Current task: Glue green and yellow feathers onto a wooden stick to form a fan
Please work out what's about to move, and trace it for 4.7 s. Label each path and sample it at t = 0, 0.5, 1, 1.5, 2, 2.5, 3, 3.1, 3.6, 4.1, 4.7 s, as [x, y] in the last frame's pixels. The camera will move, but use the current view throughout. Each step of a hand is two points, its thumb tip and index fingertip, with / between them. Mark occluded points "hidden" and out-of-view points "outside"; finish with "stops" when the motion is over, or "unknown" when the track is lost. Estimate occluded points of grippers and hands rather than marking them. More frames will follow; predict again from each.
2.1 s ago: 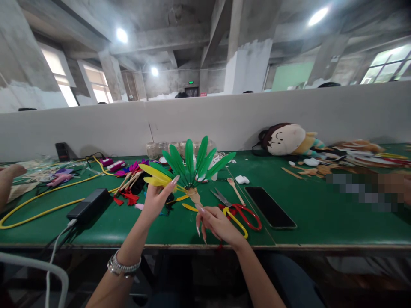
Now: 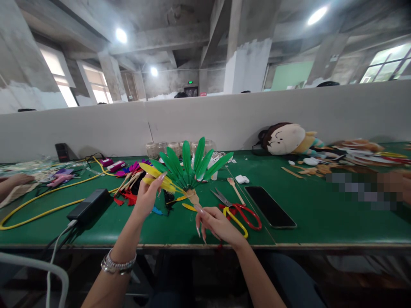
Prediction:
green and yellow feather fan on wooden stick: [189, 178] [189, 178] [200, 171] [203, 170] [203, 170] [201, 171] [200, 172] [200, 171] [203, 170] [203, 170] [200, 172]
yellow feather: [189, 207] [189, 207] [189, 207] [189, 207] [189, 207] [194, 206] [189, 206] [189, 206] [190, 214] [199, 213] [196, 212]
yellow feather: [181, 198] [181, 198] [181, 198] [187, 196] [183, 187] stops
left hand: [163, 176]/[163, 181] [165, 177]/[165, 179] [171, 193]/[168, 192] [183, 199]/[175, 203] [184, 193]/[179, 190] [200, 204]/[189, 210] [194, 215]/[194, 216] [193, 216]/[193, 217] [190, 214]/[190, 224] [197, 219]/[193, 228] [187, 219]/[187, 226]
right hand: [197, 209]/[197, 227] [197, 208]/[198, 226] [205, 200]/[203, 219] [207, 198]/[205, 218] [208, 198]/[206, 217] [207, 197]/[205, 217] [205, 199]/[204, 218] [205, 199]/[204, 217] [205, 196]/[204, 210] [200, 201]/[205, 210] [199, 202]/[204, 210]

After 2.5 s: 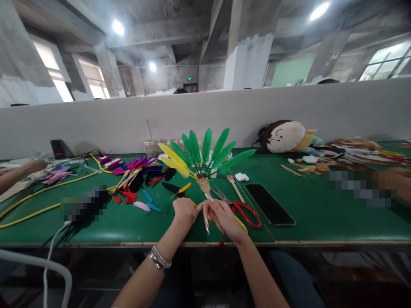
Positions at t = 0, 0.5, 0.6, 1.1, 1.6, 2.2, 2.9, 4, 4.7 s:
yellow feather: [195, 204] [189, 204] [189, 205] [191, 214] [201, 213] [198, 212] [194, 213] [173, 205] [171, 191]
left hand: [200, 202]/[189, 208] [194, 213]/[193, 214] [192, 214]/[192, 215] [190, 212]/[190, 222] [197, 218]/[193, 227] [187, 218]/[186, 225] [190, 221]/[188, 233] [183, 205]/[183, 218] [178, 191]/[174, 197]
right hand: [207, 196]/[205, 216] [206, 198]/[204, 216] [206, 197]/[205, 216] [205, 195]/[204, 209] [200, 199]/[206, 209] [200, 200]/[204, 209] [196, 203]/[197, 210] [201, 198]/[202, 207] [199, 200]/[201, 206]

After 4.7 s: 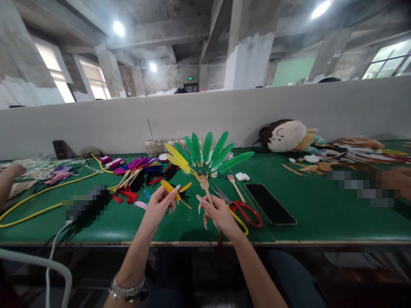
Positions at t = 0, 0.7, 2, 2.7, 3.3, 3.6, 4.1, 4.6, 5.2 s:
green and yellow feather fan on wooden stick: [202, 169] [200, 170] [197, 170] [195, 173] stops
yellow feather: [170, 189] [167, 180] [165, 178] [164, 181] [163, 182] [162, 183] [163, 183] [160, 186] [164, 183]
left hand: [178, 190]/[175, 196] [181, 177]/[179, 180] [178, 176]/[175, 179] [185, 180]/[178, 193] [184, 182]/[179, 197] [184, 182]/[180, 197] [185, 182]/[180, 197] [182, 184]/[178, 198] [180, 188]/[181, 201]
right hand: [200, 199]/[201, 205] [199, 203]/[200, 207] [197, 204]/[198, 209] [195, 207]/[199, 214] [194, 210]/[198, 215] [193, 212]/[197, 216] [193, 214]/[197, 217] [194, 214]/[197, 218] [196, 209]/[198, 216]

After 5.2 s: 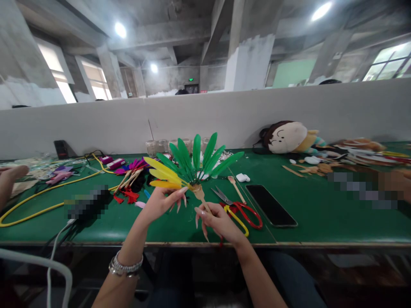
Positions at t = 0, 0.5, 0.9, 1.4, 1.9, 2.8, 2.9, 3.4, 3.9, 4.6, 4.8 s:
green and yellow feather fan on wooden stick: [195, 175] [203, 170] [203, 170] [202, 171] [201, 171] [206, 169] stops
yellow feather: [165, 184] [176, 171] [175, 172] [175, 172] [174, 173] [180, 168] [181, 167] [180, 168] [178, 170] stops
yellow feather: hidden [189, 189] [189, 195] [192, 196] [191, 200] [189, 189] [195, 201] [198, 211] [198, 212] [162, 193] [159, 192]
left hand: [181, 188]/[182, 201] [181, 193]/[174, 195] [186, 196]/[182, 188] [186, 196]/[185, 189] [192, 200]/[183, 195] [190, 198]/[189, 206] [194, 209]/[191, 218] [206, 229]/[189, 218] [194, 218]/[187, 218] [169, 192]/[171, 204] [167, 190]/[167, 206]
right hand: [197, 210]/[199, 217] [204, 199]/[203, 210] [204, 200]/[203, 211] [204, 200]/[202, 210] [204, 200]/[201, 210] [204, 199]/[203, 204] [202, 201]/[203, 204] [200, 201]/[203, 205] [199, 201]/[202, 206] [202, 199]/[205, 209] [203, 200]/[206, 210]

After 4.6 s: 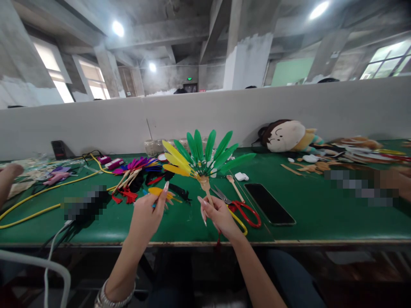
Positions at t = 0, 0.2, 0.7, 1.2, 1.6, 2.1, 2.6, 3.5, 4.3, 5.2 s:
green and yellow feather fan on wooden stick: [203, 169] [203, 169] [201, 170] [200, 170] [199, 171] [198, 171] [196, 173] [193, 176] stops
yellow feather: [176, 169] [175, 170] [173, 172] [171, 172] [170, 174] [169, 176] [165, 179] [161, 190] stops
yellow feather: [161, 192] [157, 192] [163, 187] [161, 186] [159, 185] [158, 186] [156, 191] [152, 197] stops
left hand: [167, 192]/[169, 204] [165, 190]/[165, 206] [176, 184]/[178, 197] [174, 183]/[175, 197] [172, 183]/[174, 197] [171, 184]/[173, 194] [180, 187]/[178, 197] [182, 189]/[185, 198] [183, 189]/[181, 203] [181, 189]/[185, 200]
right hand: [200, 199]/[203, 208] [201, 199]/[204, 209] [200, 201]/[203, 211] [200, 201]/[204, 211] [199, 203]/[202, 212] [198, 204]/[202, 213] [197, 206]/[200, 214] [195, 211]/[197, 219] stops

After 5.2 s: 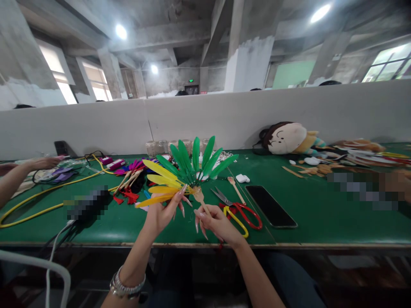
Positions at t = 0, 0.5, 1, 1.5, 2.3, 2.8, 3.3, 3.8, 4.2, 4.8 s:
green and yellow feather fan on wooden stick: [194, 178] [195, 176] [204, 174] [193, 179] [188, 181] [203, 176] [203, 174] [197, 180] [202, 176] [190, 190]
yellow feather: [162, 190] [172, 181] [223, 170] [213, 175] [207, 175] [219, 172] [222, 169] [214, 176] [220, 174] [206, 183]
yellow feather: [154, 199] [163, 190] [229, 172] [219, 176] [214, 176] [226, 175] [228, 173] [220, 177] [226, 177] [211, 186]
black feather: [183, 195] [183, 195] [183, 195] [183, 195] [183, 195] [183, 195] [181, 187] [178, 189] [172, 187] [158, 190]
left hand: [183, 191]/[186, 201] [189, 199]/[185, 201] [193, 214]/[191, 216] [173, 192]/[177, 192] [173, 182]/[175, 179] [186, 211]/[187, 197] [195, 196]/[189, 187] [187, 208]/[186, 194] [196, 202]/[195, 189] [167, 212]/[170, 199]
right hand: [196, 212]/[198, 221] [200, 205]/[198, 210] [202, 202]/[194, 212] [194, 206]/[186, 217] [191, 210]/[185, 221] [201, 195]/[199, 202] [202, 194]/[200, 200] [196, 197]/[195, 206] [199, 193]/[197, 201] [183, 204]/[185, 212]

